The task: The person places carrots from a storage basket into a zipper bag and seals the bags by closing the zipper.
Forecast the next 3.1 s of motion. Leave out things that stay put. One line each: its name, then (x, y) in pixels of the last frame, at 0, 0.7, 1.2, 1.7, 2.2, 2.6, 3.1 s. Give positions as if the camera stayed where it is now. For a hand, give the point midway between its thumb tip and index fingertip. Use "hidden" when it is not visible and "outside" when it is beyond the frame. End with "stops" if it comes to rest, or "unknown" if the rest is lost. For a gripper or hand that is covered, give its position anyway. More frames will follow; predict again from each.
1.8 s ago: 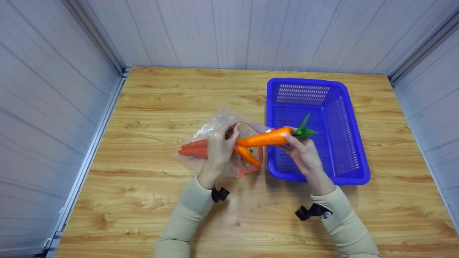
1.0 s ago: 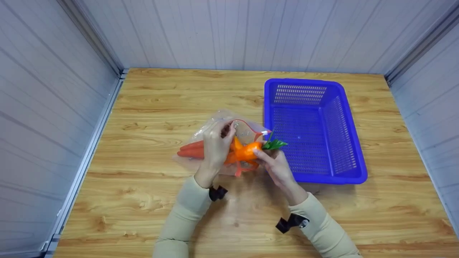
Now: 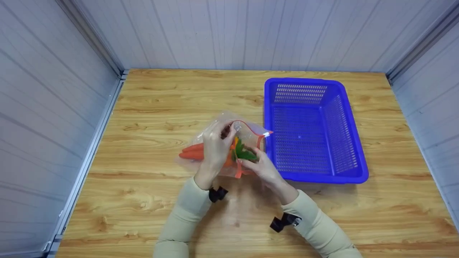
orange carrot with green leaves: (224, 159) (200, 160) (200, 160) (200, 160) (200, 160) (196, 158) (221, 152)
left hand: (232, 123) (232, 123) (232, 124) (232, 126) (232, 126) (228, 123) (223, 118)
right hand: (238, 153) (258, 148) (272, 141) (271, 133) (265, 134) (266, 135) (271, 127)

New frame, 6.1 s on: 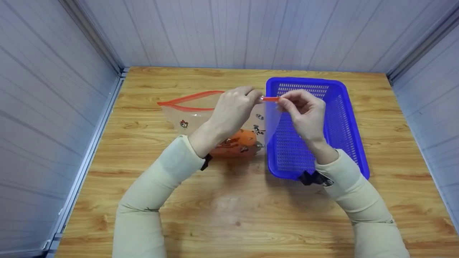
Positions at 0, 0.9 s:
left hand: (260, 97) (233, 95)
right hand: (278, 98) (288, 98)

